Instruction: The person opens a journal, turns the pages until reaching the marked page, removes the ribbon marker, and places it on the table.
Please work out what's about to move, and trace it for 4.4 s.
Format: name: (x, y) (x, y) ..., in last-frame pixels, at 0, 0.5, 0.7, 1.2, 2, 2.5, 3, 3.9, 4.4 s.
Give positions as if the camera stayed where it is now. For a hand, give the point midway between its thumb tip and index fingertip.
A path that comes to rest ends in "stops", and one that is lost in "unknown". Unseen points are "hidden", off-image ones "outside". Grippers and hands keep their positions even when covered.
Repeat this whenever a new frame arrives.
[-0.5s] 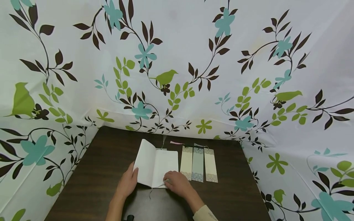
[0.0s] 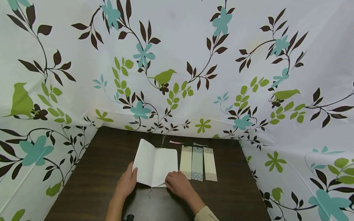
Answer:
cream bookmark with gray tassel: (159, 151) (159, 151) (159, 151) (159, 151) (157, 163) (158, 163) (156, 164) (190, 154) (219, 160)
right hand: (163, 186) (165, 177) (167, 167) (149, 173) (159, 169) (163, 173) (161, 167) (197, 159) (227, 166)

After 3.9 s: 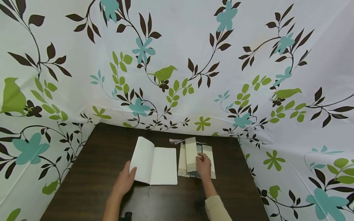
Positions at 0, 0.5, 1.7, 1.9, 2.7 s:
black journal with white pages: (153, 163) (153, 163) (155, 163) (157, 164) (164, 162)
cream bookmark with gray tassel: (191, 155) (219, 160) (221, 163) stops
left hand: (131, 166) (131, 166) (139, 163) (144, 162) (166, 176)
right hand: (196, 157) (226, 164) (230, 169) (229, 169) (215, 165)

